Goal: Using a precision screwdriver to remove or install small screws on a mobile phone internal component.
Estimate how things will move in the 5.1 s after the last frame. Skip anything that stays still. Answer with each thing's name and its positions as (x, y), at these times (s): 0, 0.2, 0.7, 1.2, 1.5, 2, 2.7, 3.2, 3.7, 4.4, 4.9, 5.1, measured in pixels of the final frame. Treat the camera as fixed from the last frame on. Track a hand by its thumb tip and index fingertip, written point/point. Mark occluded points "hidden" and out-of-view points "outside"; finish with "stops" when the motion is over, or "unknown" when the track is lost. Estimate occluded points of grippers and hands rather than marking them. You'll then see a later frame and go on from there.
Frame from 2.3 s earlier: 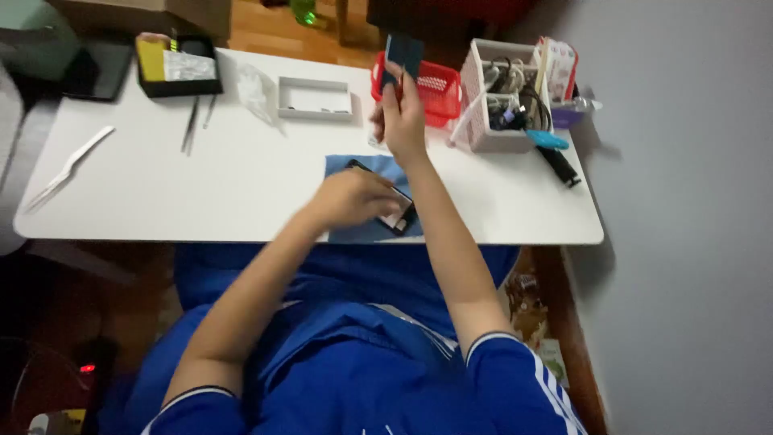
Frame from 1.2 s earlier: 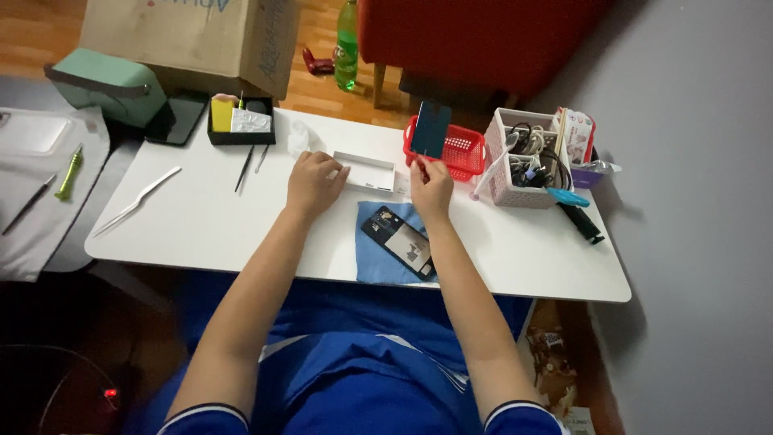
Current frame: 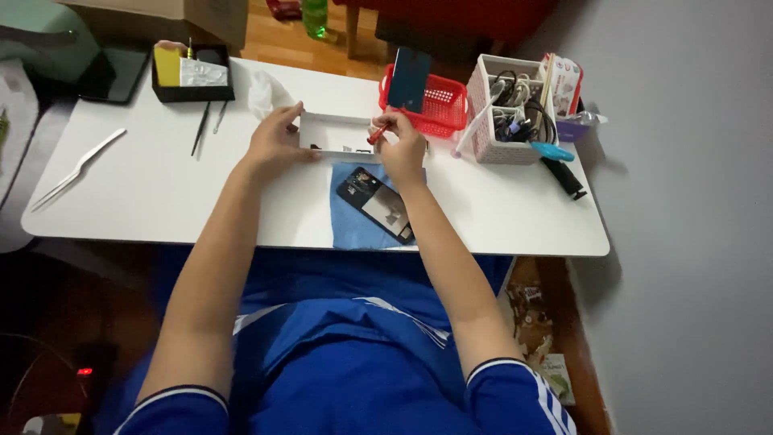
red precision screwdriver: (378, 133) (389, 127) (381, 128) (389, 131) (369, 136) (368, 137) (373, 144) (362, 166) (362, 165) (370, 153) stops
small silver metal plate: hidden hidden hidden hidden hidden hidden (364, 146) (350, 181) (349, 183) (352, 191) stops
left hand: (318, 157)/(301, 106) (318, 155)/(302, 104) (325, 163)/(321, 112) (326, 163)/(328, 127) (327, 162)/(331, 128) (328, 159)/(327, 134) (336, 163)/(328, 124) (334, 163)/(327, 127) (332, 157)/(335, 143) (349, 187)/(351, 184) (350, 188)/(351, 185) (349, 188)/(352, 191)
right hand: (369, 131)/(377, 118) (375, 119)/(378, 102) (370, 116)/(367, 133) (382, 114)/(372, 119) (358, 137)/(354, 133) (359, 145)/(358, 131) (365, 145)/(365, 138) (349, 176)/(357, 164) (350, 180)/(353, 165) (369, 159)/(364, 144) stops

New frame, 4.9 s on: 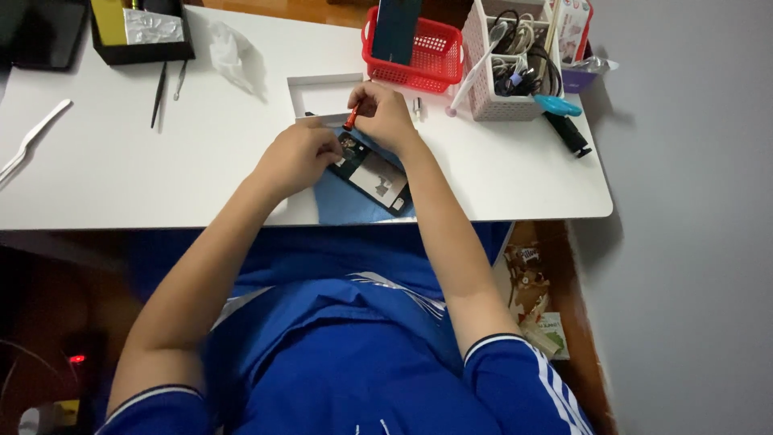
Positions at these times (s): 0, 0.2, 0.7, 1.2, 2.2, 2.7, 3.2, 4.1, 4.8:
red precision screwdriver: (354, 114) (354, 111) (414, 114) (398, 109) (330, 123) (307, 123) (309, 127) (332, 112) (313, 126)
small clear bag of screws: hidden (393, 101) (393, 101) (385, 98) (304, 127) (285, 133) (291, 129) (290, 127) (284, 135)
left hand: (335, 154)/(336, 151) (334, 155)/(337, 158) (334, 171)/(336, 169) (340, 167)/(337, 151) (294, 140)/(298, 120) (273, 147)/(277, 140) (261, 154)/(285, 129) (267, 140)/(283, 112) (281, 152)/(285, 117)
right hand: (354, 122)/(346, 107) (358, 117)/(350, 104) (408, 117)/(412, 107) (395, 119)/(396, 107) (314, 139)/(324, 124) (294, 147)/(301, 132) (298, 144)/(301, 134) (307, 108)/(302, 98) (288, 127)/(293, 127)

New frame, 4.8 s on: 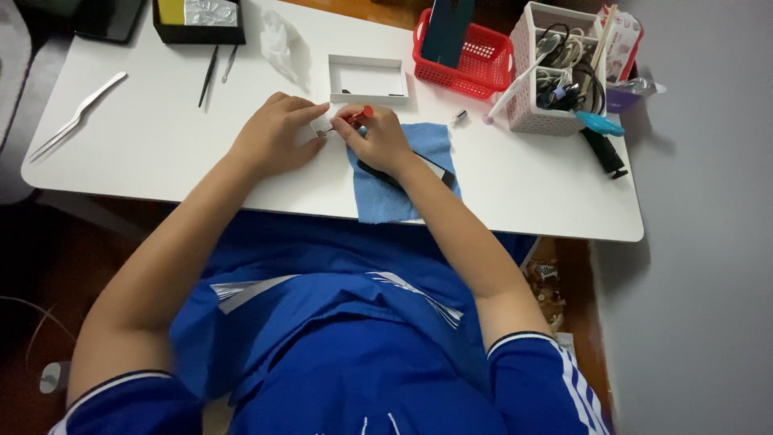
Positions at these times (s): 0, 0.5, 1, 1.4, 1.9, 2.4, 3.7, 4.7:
red precision screwdriver: (354, 120) (363, 108) (391, 123) (395, 150) (394, 153) (395, 156) (399, 124) (389, 131)
left hand: (318, 142)/(326, 108) (321, 145)/(331, 107) (359, 167)/(344, 152) (360, 177)/(351, 164) (352, 172)/(348, 168) (352, 175)/(351, 171) (381, 199)/(376, 187) (373, 191)/(374, 184)
right hand: (330, 118)/(334, 118) (344, 104)/(343, 115) (382, 113)/(365, 126) (394, 141)/(374, 150) (388, 145)/(370, 154) (388, 147)/(372, 158) (382, 124)/(380, 145) (370, 135)/(371, 148)

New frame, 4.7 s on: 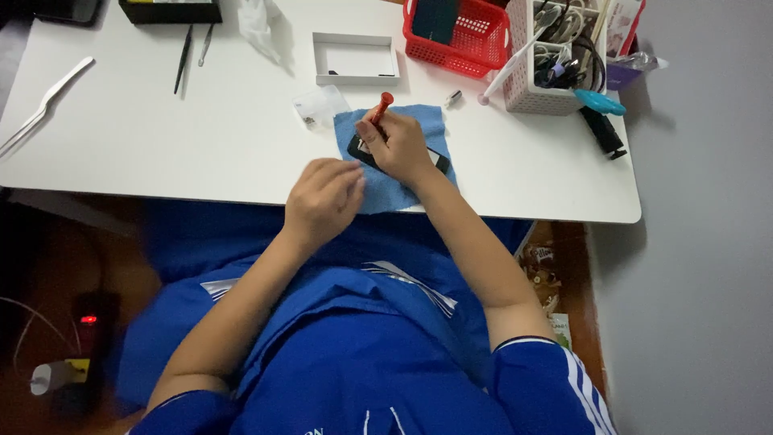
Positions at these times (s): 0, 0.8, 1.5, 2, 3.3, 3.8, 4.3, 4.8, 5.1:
red precision screwdriver: (379, 114) (372, 116) (372, 121) (374, 114) (373, 120) (376, 114) (355, 119) (335, 119) (344, 119)
left hand: (364, 179)/(364, 171) (374, 134)/(366, 121) (386, 145)/(383, 105) (376, 145)/(365, 128) (373, 148)/(363, 130) (368, 143)/(373, 136) (326, 170)/(312, 155) stops
right hand: (358, 119)/(360, 132) (358, 114)/(361, 97) (369, 103)/(370, 87) (358, 106)/(362, 92) (363, 108)/(366, 93) (357, 106)/(363, 110) (357, 112)/(350, 115) (336, 115)/(332, 114) (348, 114)/(342, 114)

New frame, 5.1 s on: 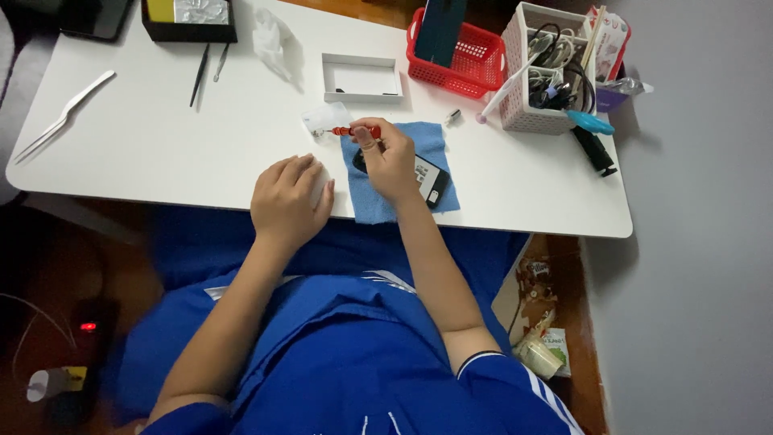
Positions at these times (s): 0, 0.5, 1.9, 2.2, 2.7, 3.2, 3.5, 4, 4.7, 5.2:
red precision screwdriver: (353, 132) (361, 135) (349, 133) (347, 134) (362, 145) (365, 164) (365, 165) (368, 167) (367, 169) (367, 174)
left hand: (330, 180)/(320, 165) (332, 180)/(320, 166) (327, 183)/(319, 164) (331, 181)/(320, 164) (316, 167)/(310, 156) (330, 171)/(318, 167) (326, 170)/(319, 168) (328, 175)/(325, 169) (327, 175)/(327, 169) (325, 182)/(328, 178)
right hand: (357, 127)/(351, 128) (365, 128)/(357, 131) (351, 131)/(344, 129) (347, 132)/(343, 129) (376, 140)/(362, 141) (385, 159)/(368, 160) (384, 160)/(367, 163) (391, 161)/(372, 166) (386, 162)/(372, 168) (373, 166)/(362, 173)

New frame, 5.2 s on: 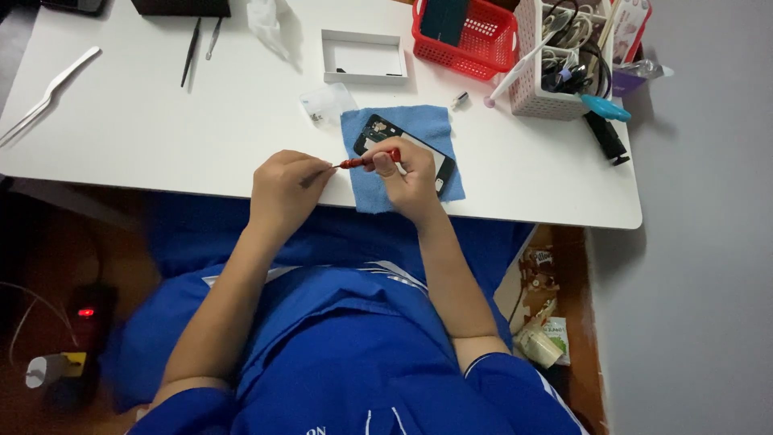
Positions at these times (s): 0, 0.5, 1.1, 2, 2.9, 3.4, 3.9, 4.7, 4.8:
red precision screwdriver: (368, 161) (369, 157) (412, 89) (389, 92) (387, 95) (383, 97) stops
left hand: (324, 168)/(327, 164) (331, 171)/(331, 163) (388, 185)/(381, 162) (398, 200)/(397, 165) stops
right hand: (375, 152)/(364, 159) (380, 146)/(367, 154) (432, 54)/(417, 70) (392, 64)/(387, 81) (386, 69)/(387, 88) (393, 68)/(391, 28) (382, 74)/(383, 40) (372, 81)/(371, 58) (368, 83)/(371, 65)

